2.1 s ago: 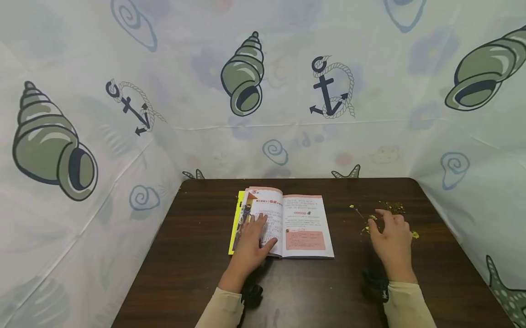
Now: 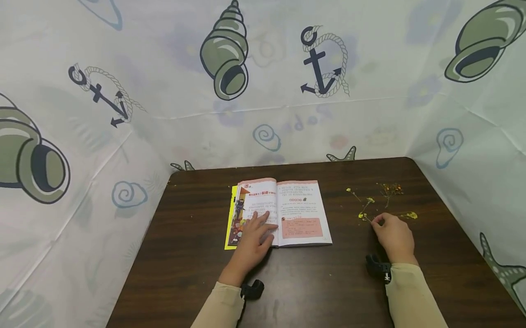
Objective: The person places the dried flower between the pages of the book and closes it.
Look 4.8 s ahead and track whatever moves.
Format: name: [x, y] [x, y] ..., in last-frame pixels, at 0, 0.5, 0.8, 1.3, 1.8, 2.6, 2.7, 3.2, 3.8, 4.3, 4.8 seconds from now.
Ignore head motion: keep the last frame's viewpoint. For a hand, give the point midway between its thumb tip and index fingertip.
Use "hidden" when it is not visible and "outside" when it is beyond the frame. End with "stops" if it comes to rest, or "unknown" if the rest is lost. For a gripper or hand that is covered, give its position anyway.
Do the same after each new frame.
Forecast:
small yellow dried flower: [364, 217] [364, 217] [364, 217] [363, 219] [360, 210] [349, 203] [340, 208] [303, 209] [295, 205] [293, 207] [280, 206]
right hand: [366, 223] [368, 224] [362, 221] [360, 225] [356, 211] [341, 208] [331, 212] [296, 214] [287, 209] stops

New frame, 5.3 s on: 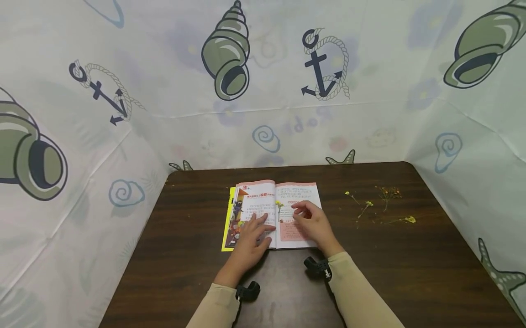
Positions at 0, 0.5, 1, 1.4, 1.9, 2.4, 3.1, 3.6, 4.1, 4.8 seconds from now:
right hand: [287, 212] [308, 206] [308, 204] [306, 213] [312, 222] [309, 219] [313, 212] [309, 196] [288, 210] [270, 227]

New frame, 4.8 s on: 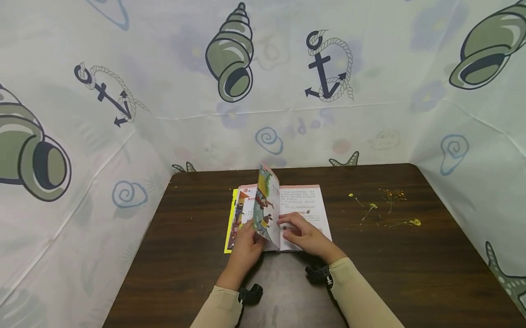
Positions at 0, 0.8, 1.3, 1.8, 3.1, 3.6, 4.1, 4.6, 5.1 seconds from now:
left hand: [260, 227] [240, 217] [260, 223] [266, 232] stops

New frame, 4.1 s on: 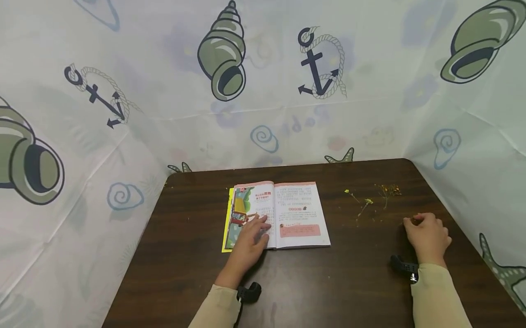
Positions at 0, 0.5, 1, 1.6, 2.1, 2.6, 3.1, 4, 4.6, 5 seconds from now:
yellow dried flower with larger head: [409, 214] [408, 212] [400, 215] [399, 216] [402, 213] [399, 214] [371, 213] [297, 210] [280, 214] [282, 210]
right hand: [404, 219] [403, 218] [399, 217] [399, 219] [403, 216] [398, 214] [367, 214] [293, 213] [278, 222] [276, 223]

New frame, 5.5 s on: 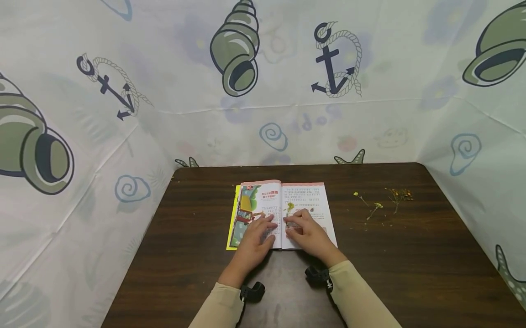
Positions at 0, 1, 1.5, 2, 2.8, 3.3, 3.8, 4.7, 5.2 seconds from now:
right hand: [278, 224] [294, 239] [316, 235] [319, 236] [314, 231] [318, 218] [308, 221] [282, 252] [279, 257]

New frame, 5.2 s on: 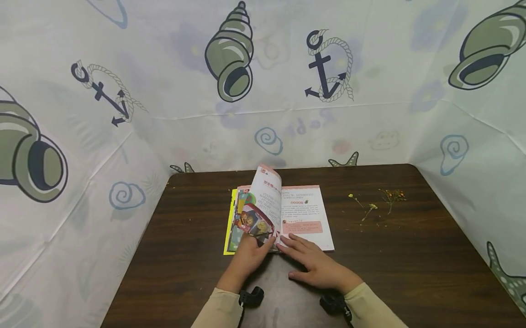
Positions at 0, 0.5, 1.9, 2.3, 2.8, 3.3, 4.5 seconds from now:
left hand: [265, 229] [244, 221] [263, 232] [267, 231] [273, 237] stops
right hand: [276, 260] [276, 259] [277, 260] [278, 260] [277, 259] [289, 248] [379, 213]

